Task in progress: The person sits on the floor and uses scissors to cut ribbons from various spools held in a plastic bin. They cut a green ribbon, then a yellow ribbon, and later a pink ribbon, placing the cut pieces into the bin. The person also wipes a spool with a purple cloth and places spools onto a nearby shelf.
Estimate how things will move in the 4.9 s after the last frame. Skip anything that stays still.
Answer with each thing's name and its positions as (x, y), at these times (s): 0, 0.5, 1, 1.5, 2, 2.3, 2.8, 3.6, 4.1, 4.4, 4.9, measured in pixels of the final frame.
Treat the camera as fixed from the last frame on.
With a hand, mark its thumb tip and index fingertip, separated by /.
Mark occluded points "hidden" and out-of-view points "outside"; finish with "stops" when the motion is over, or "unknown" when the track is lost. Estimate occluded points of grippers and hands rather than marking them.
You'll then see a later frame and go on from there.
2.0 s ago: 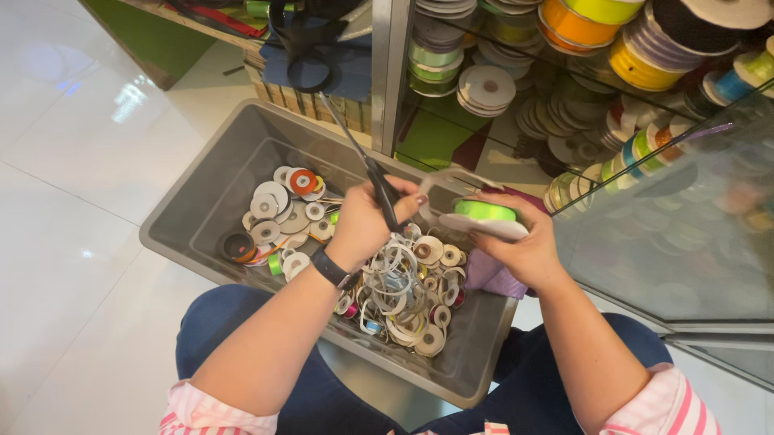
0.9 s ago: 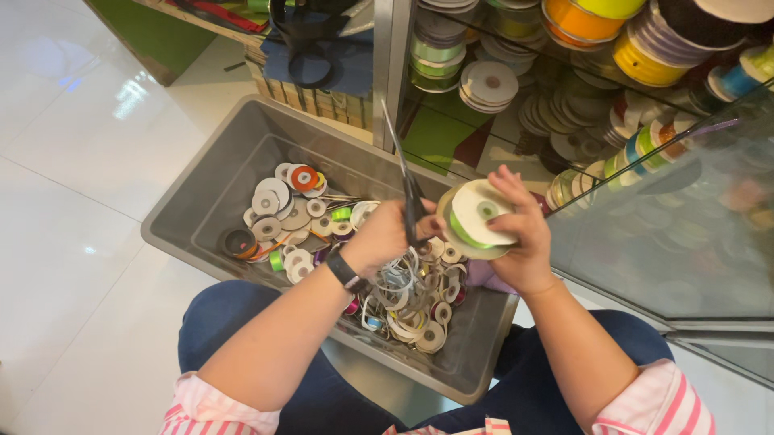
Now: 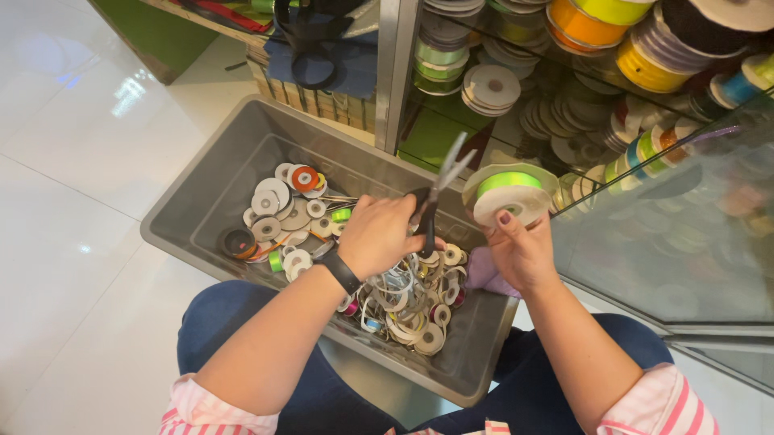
black-handled scissors: (434, 193) (437, 208) (433, 210) (432, 209) (427, 210) (427, 219) (426, 203) (433, 214) (434, 225) (438, 210) (433, 206)
neon green ribbon spool: (509, 197) (506, 204) (502, 206) (493, 210) (470, 227) (467, 239) (480, 207) (488, 227) (474, 243) (490, 208) (487, 206)
left hand: (447, 245)/(413, 226) (447, 253)/(414, 230) (414, 242)/(409, 229) (405, 235)/(404, 224) (394, 235)/(395, 217) (389, 224)/(393, 217) (427, 241)/(400, 224) (396, 231)/(401, 223) (399, 235)/(403, 229) (450, 253)/(423, 243) (448, 252)/(415, 234)
right hand: (499, 211)/(515, 189) (496, 219)/(513, 192) (488, 219)/(510, 192) (478, 225)/(497, 197) (457, 249)/(466, 221) (457, 258)/(463, 231) (477, 217)/(487, 197) (475, 247)/(484, 226) (463, 259)/(474, 249) (481, 219)/(494, 200) (484, 221)/(499, 208)

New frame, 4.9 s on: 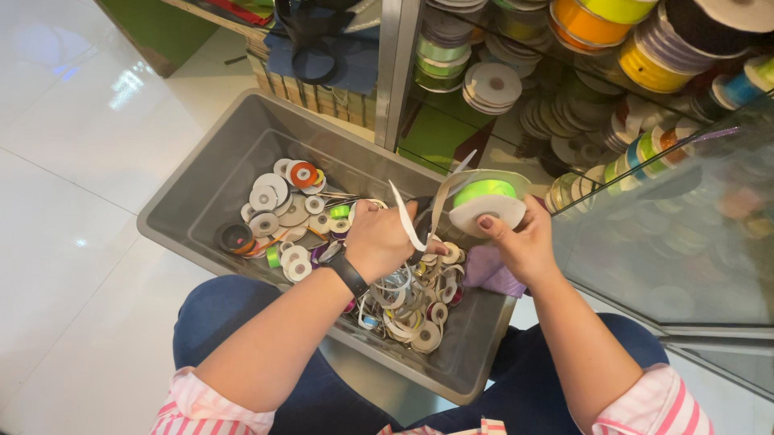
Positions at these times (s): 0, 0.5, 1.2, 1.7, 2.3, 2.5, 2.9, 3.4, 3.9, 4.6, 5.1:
black-handled scissors: (433, 203) (429, 207) (424, 215) (427, 209) (430, 215) (434, 216) (425, 198) (415, 189) (447, 217) (455, 223) (449, 221)
neon green ribbon spool: (487, 203) (483, 209) (469, 232) (472, 223) (477, 230) (484, 231) (499, 213) (498, 205) (506, 201) (494, 210) (493, 210)
left hand: (447, 249)/(415, 231) (400, 239)/(403, 226) (379, 223)/(392, 217) (386, 226)/(398, 207) (396, 236)/(405, 215) (391, 232)/(400, 220) (405, 233)/(405, 224) (461, 241)/(458, 210) (472, 268)/(431, 239) (468, 275)/(430, 248) (458, 271)/(422, 244)
right hand: (483, 219)/(499, 205) (472, 224)/(485, 204) (466, 252)/(478, 234) (459, 239)/(470, 218) (463, 249)/(470, 229) (466, 253)/(474, 233) (483, 230)/(494, 208) (503, 203)/(489, 191) (504, 199)/(493, 191) (488, 210)/(479, 198) (480, 215)/(482, 202)

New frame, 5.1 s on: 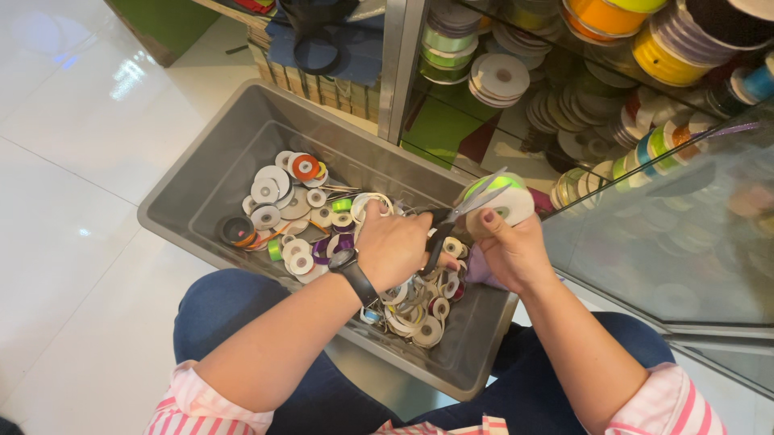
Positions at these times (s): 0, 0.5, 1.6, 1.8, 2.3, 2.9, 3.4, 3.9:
black-handled scissors: (452, 215) (449, 214) (443, 221) (442, 222) (442, 225) (434, 209) (411, 182) (406, 186)
neon green ribbon spool: (498, 204) (498, 203) (492, 211) (491, 213) (481, 219) (486, 217) (486, 215) (473, 204)
left hand: (461, 266)/(425, 238) (434, 252)/(419, 233) (402, 232)/(413, 217) (410, 235)/(412, 228) (415, 243)/(405, 216) (404, 240)/(407, 231) (471, 228)/(466, 206) (455, 221)/(453, 179)
right hand: (485, 210)/(487, 196) (478, 212)/(499, 189) (465, 234)/(500, 200) (464, 236)/(497, 204) (453, 241)/(483, 213) (462, 235)/(495, 206) (468, 224)/(477, 225) (469, 243)/(504, 167)

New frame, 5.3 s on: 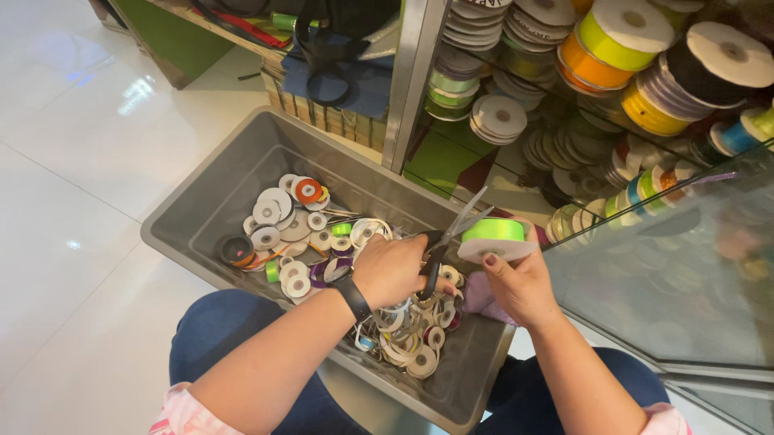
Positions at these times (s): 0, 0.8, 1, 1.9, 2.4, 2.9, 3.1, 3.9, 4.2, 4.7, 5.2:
black-handled scissors: (445, 239) (441, 235) (432, 209) (420, 206) (454, 245) (449, 240) (446, 235) (441, 236) (437, 240) (430, 219) (450, 243)
neon green ribbon spool: (495, 238) (485, 245) (493, 242) (493, 241) (509, 234) (507, 232) (499, 240) (490, 247) (486, 254) (511, 237) (503, 240)
left hand: (458, 292)/(423, 263) (416, 256)/(408, 250) (449, 247)/(430, 239) (470, 254)/(450, 218) (468, 295)/(431, 266) (464, 282)/(428, 265) (462, 285)/(422, 258) (417, 268)/(411, 252) (408, 267)/(407, 248) (454, 266)/(422, 250) (466, 301)/(427, 269)
right hand: (482, 253)/(501, 222) (470, 268)/(491, 233) (483, 252)/(515, 230) (489, 249)/(495, 227) (501, 243)/(507, 226) (500, 241)/(505, 225) (489, 250)/(507, 225) (478, 266)/(495, 230) (465, 274)/(483, 243) (497, 247)/(496, 224) (492, 258)/(495, 233)

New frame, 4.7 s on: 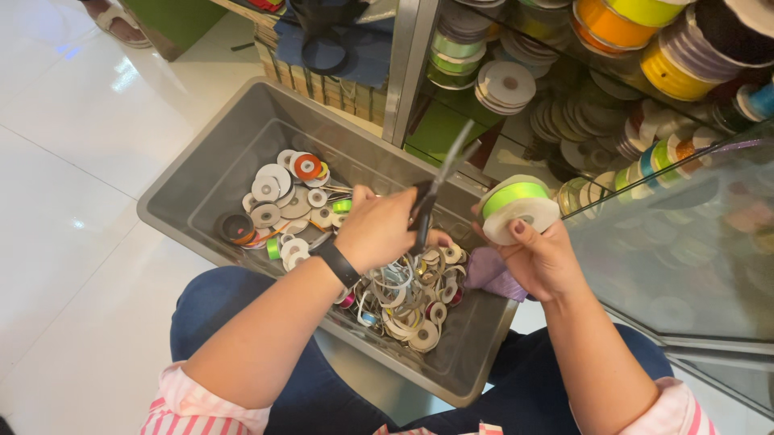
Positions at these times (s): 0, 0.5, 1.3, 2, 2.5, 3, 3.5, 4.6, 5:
black-handled scissors: (433, 191) (453, 217) (449, 216) (442, 215) (440, 219) (444, 226) (421, 172) (452, 221) (448, 218)
neon green ribbon spool: (518, 209) (509, 213) (505, 218) (493, 226) (483, 236) (458, 259) (502, 222) (506, 223) (497, 227)
left hand: (458, 239)/(425, 224) (470, 275)/(430, 243) (455, 264)/(424, 237) (438, 256)/(412, 230) (401, 233)/(408, 218) (422, 246)/(412, 227) (454, 227)/(438, 197) (459, 281)/(422, 248) (449, 269)/(417, 232)
right hand: (503, 220)/(502, 195) (497, 231)/(500, 206) (488, 238)/(508, 196) (475, 250)/(494, 213) (468, 261)/(479, 220) (449, 282)/(445, 247) (491, 240)/(490, 207) (505, 238)/(506, 212) (495, 244)/(498, 213)

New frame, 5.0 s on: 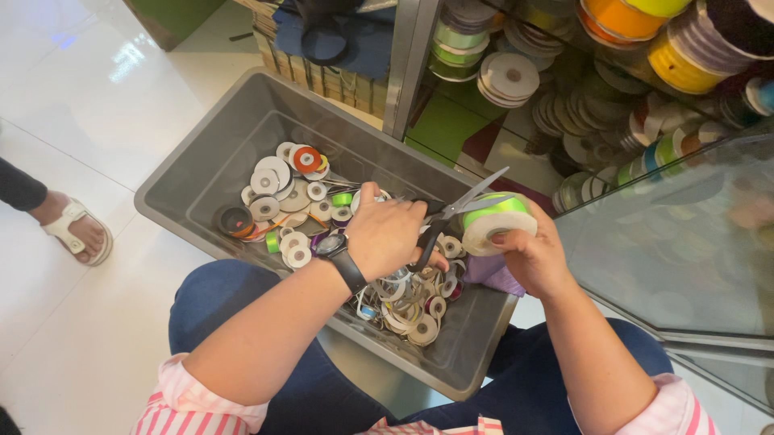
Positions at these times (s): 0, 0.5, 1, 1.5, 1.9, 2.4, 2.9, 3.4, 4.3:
black-handled scissors: (447, 213) (445, 213) (443, 217) (442, 225) (443, 229) (433, 181) (403, 159) (460, 217) (459, 211)
neon green ribbon spool: (497, 222) (493, 226) (486, 234) (479, 244) (481, 244) (481, 223) (507, 206) (527, 196) (518, 204)
left hand: (448, 264)/(415, 227) (443, 260)/(413, 219) (404, 235)/(408, 217) (409, 244)/(408, 220) (417, 252)/(404, 230) (464, 241)/(460, 201) (451, 211)/(435, 165) (480, 276)/(445, 243) (468, 260)/(433, 245)
right hand: (495, 239)/(498, 208) (486, 246)/(492, 216) (481, 252)/(480, 222) (465, 267)/(456, 238) (481, 262)/(477, 240) (477, 249)/(477, 204) (518, 216)/(496, 188) (522, 210)/(511, 184) (507, 216)/(506, 193)

